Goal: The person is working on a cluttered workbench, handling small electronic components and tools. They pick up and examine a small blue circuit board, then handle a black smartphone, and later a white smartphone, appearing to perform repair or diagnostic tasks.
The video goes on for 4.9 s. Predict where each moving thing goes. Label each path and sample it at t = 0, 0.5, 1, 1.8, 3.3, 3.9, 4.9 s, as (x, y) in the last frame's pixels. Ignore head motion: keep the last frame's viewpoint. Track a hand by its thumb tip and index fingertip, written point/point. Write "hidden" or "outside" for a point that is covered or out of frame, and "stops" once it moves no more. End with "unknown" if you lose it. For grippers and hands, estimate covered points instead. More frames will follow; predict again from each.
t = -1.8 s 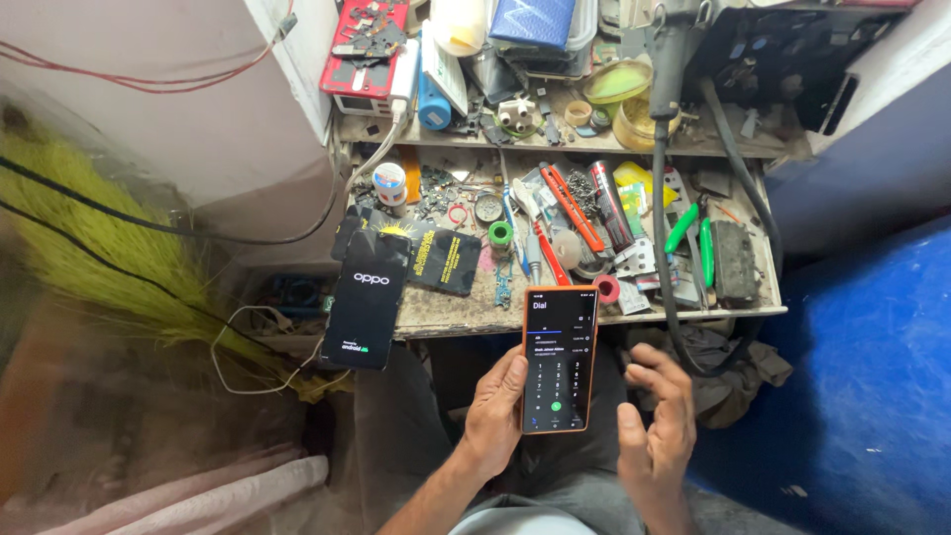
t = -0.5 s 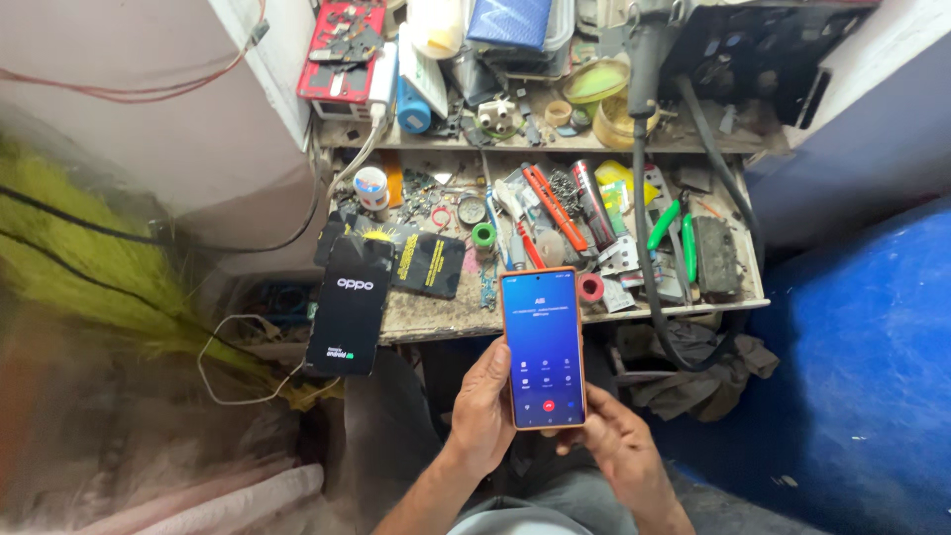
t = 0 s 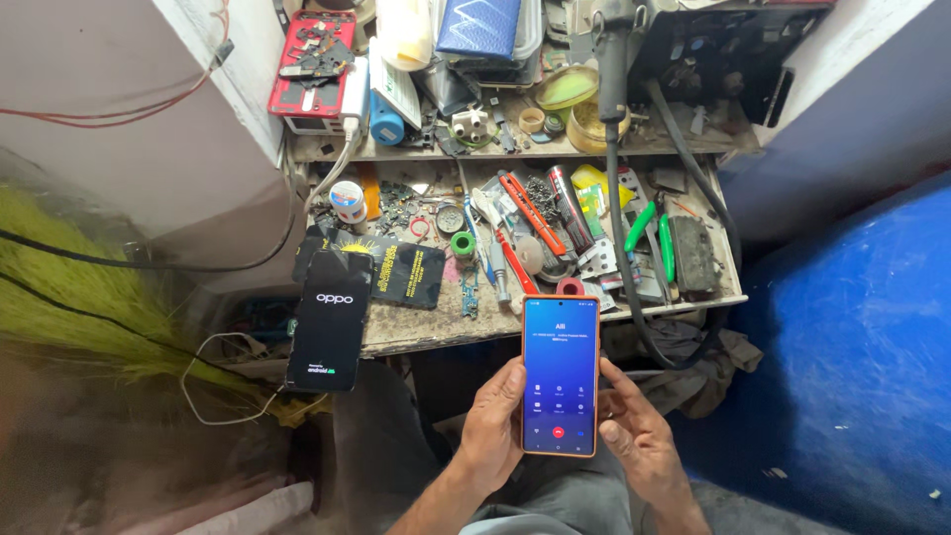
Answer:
smartphone in orange case: (560, 374) (553, 373) (645, 318) (658, 227) stops
left hand: (515, 366)/(551, 358) (512, 369)/(547, 357) (524, 381)/(557, 357) (442, 455)/(444, 439) (435, 450)/(438, 435) (443, 453)/(443, 440) (447, 451)/(448, 436)
right hand: (604, 430)/(600, 363) (582, 429)/(594, 367) (671, 366)/(660, 332) (685, 245)/(695, 235) (527, 276)/(525, 259) (510, 239)/(510, 230) (527, 225)/(541, 211)

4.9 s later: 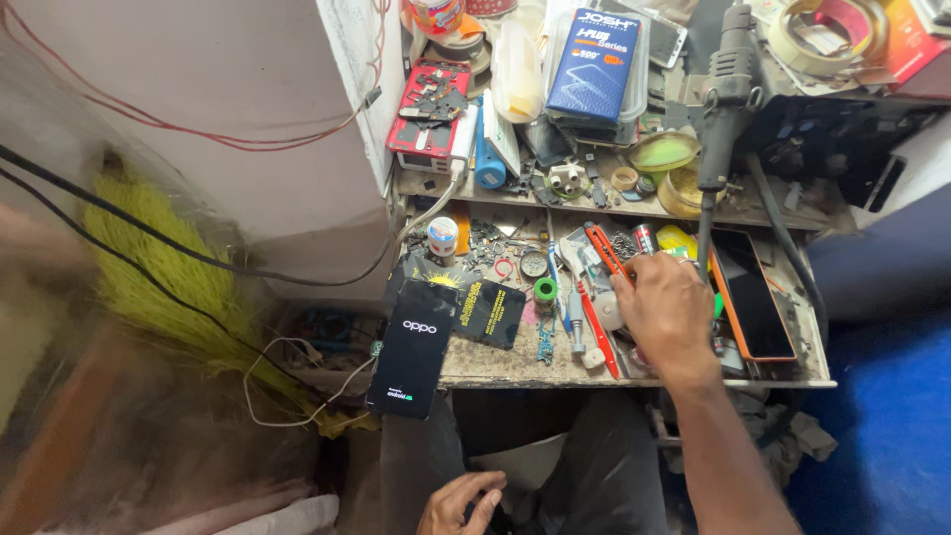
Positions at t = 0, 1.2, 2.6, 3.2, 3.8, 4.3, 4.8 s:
grey precision screwdriver: (575, 324) (574, 319) (639, 445) (788, 434) (789, 469) (758, 457) (748, 453)
left hand: (496, 492)/(497, 476) (503, 495)/(506, 480) (599, 447)/(597, 427) (584, 387)/(591, 373) (606, 150)/(601, 156) (621, 127)/(614, 138) (622, 129)/(611, 142)
right hand: (615, 280)/(631, 267) (573, 352)/(591, 346) (661, 450)/(648, 440) (789, 458)/(799, 429) (783, 496)/(779, 453) (756, 477)/(751, 440) (748, 473)/(743, 438)

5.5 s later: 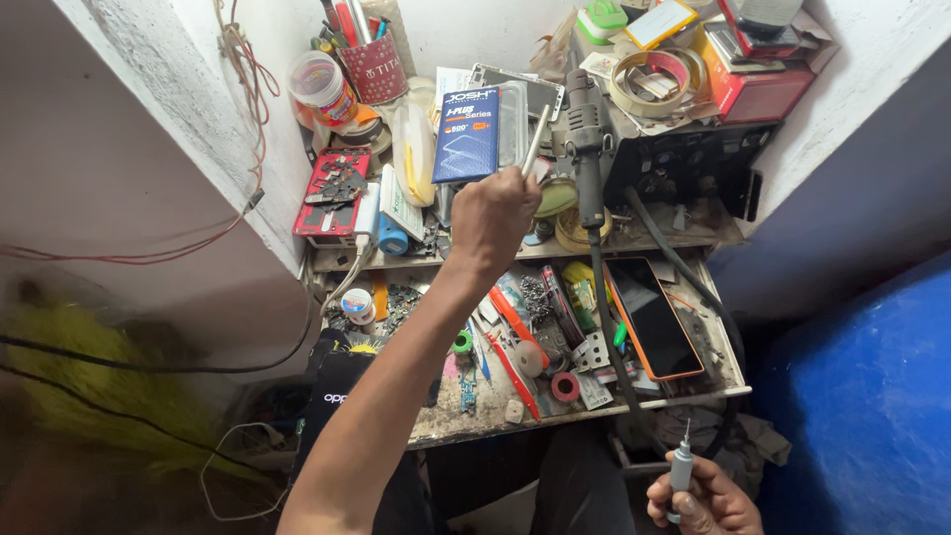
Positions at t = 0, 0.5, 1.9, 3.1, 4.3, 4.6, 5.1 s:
grey precision screwdriver: (681, 471) (639, 481) (602, 482) outside (534, 497) (527, 504) (544, 504)
white smartphone: (535, 146) (456, 327) (501, 497) (484, 496) (474, 441) stops
blue JOSH box: (467, 135) (481, 176) stops
clear plastic container: (484, 134) (466, 199) stops
left hand: (533, 173)/(518, 197) (428, 375)/(408, 390) (460, 505)/(507, 471) (492, 525)/(482, 446) (512, 471)/(440, 401) (512, 484)/(442, 402) (507, 473)/(450, 400)
right hand: (681, 493)/(670, 459) (621, 511)/(609, 488) (576, 483)/(558, 481) outside (516, 503)/(499, 488) (514, 513)/(499, 497) (521, 507)/(497, 482)

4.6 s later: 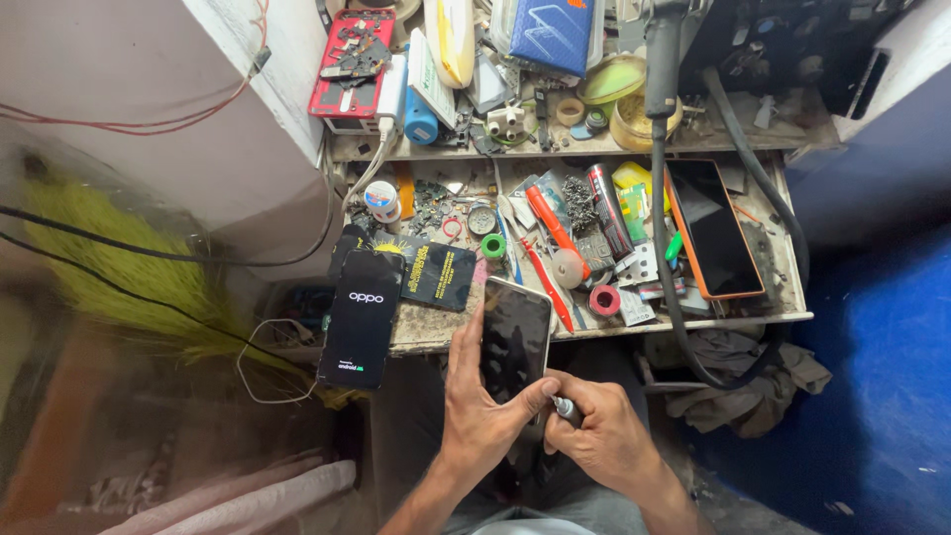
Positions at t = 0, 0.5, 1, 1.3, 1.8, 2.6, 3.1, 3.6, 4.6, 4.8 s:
grey precision screwdriver: (565, 407) (583, 409) (581, 408) (578, 411) (575, 415) (568, 427) (563, 432) (583, 290) (539, 293) (539, 293)
white smartphone: (514, 345) (515, 344) (516, 345) (517, 348) (516, 354) (522, 366) (518, 371) (475, 369) (472, 387) (469, 388)
left hand: (556, 387)/(482, 300) (552, 376)/(490, 298) (559, 380)/(488, 295) (561, 385)/(483, 297) (561, 396)/(476, 307) (559, 403)/(486, 319) (558, 405)/(486, 321) (500, 394)/(456, 324) (489, 418)/(452, 343) (488, 416)/(451, 345)
right hand: (550, 415)/(535, 398) (558, 409)/(534, 384) (560, 412)/(534, 394) (559, 418)/(545, 413) (560, 426)/(552, 421) (564, 431)/(552, 421) (557, 435)/(542, 408) (581, 325)/(581, 263) (676, 237)/(754, 187) (676, 235)/(757, 182)

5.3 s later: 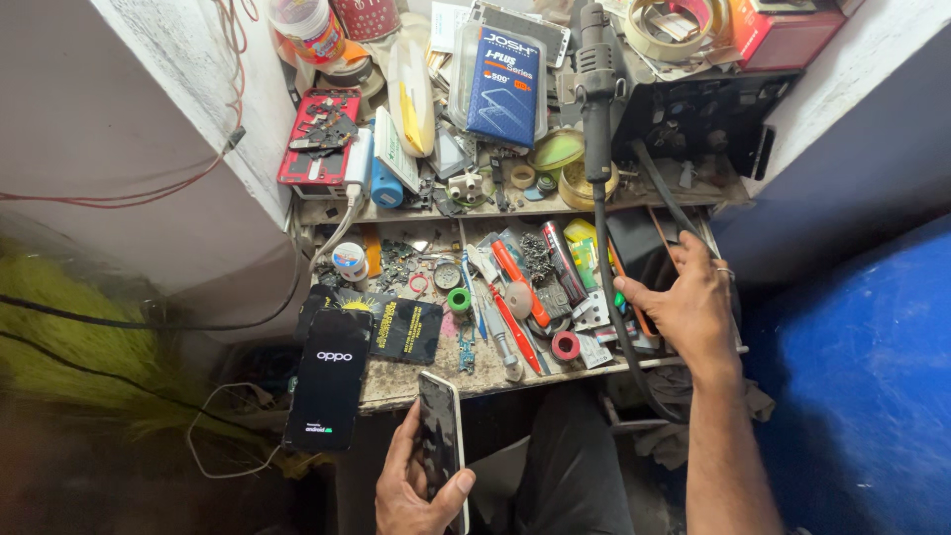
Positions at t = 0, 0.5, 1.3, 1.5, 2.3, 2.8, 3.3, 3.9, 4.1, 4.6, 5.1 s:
white smartphone: (443, 447) (444, 446) (466, 449) (483, 443) (488, 454) (486, 473) (480, 485) (466, 445) (465, 424) (467, 400) (454, 384)
left hand: (466, 473)/(422, 404) (463, 477)/(422, 405) (488, 470)/(446, 405) (504, 471)/(460, 399) (512, 496)/(450, 410) (507, 521)/(452, 427) outside/(453, 434) (476, 459)/(453, 407) (480, 437)/(451, 388) (480, 413)/(451, 370) (452, 389)/(464, 364)
right hand: (618, 284)/(689, 235) (725, 315)/(692, 291) (534, 505)/(526, 465) (520, 502)/(509, 453) (527, 434)/(508, 404) (531, 452)/(511, 434) (528, 481)/(500, 447) outside/(500, 479) (514, 505)/(504, 458) (515, 466)/(504, 431) (495, 456)/(494, 418)

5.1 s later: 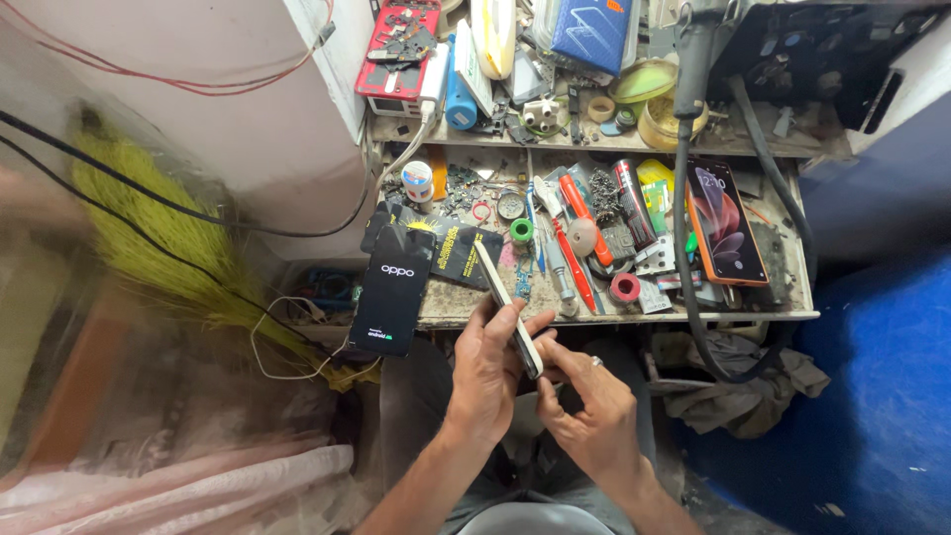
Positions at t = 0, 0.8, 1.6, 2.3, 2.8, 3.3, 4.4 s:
white smartphone: (508, 308) (526, 297) (539, 337) (554, 328) (551, 334) (522, 335) (495, 324)
left hand: (507, 311)/(516, 293) (533, 303)/(525, 280) (542, 385)/(561, 285) (567, 380)/(549, 285) (575, 377)/(536, 291) (546, 371)/(506, 292) (525, 348)/(486, 285)
right hand: (541, 380)/(547, 343) (554, 370)/(563, 322) (600, 359)/(574, 324) (609, 347)/(591, 291) (609, 336)/(604, 284) (776, 274)/(744, 248) (806, 287)/(775, 253)

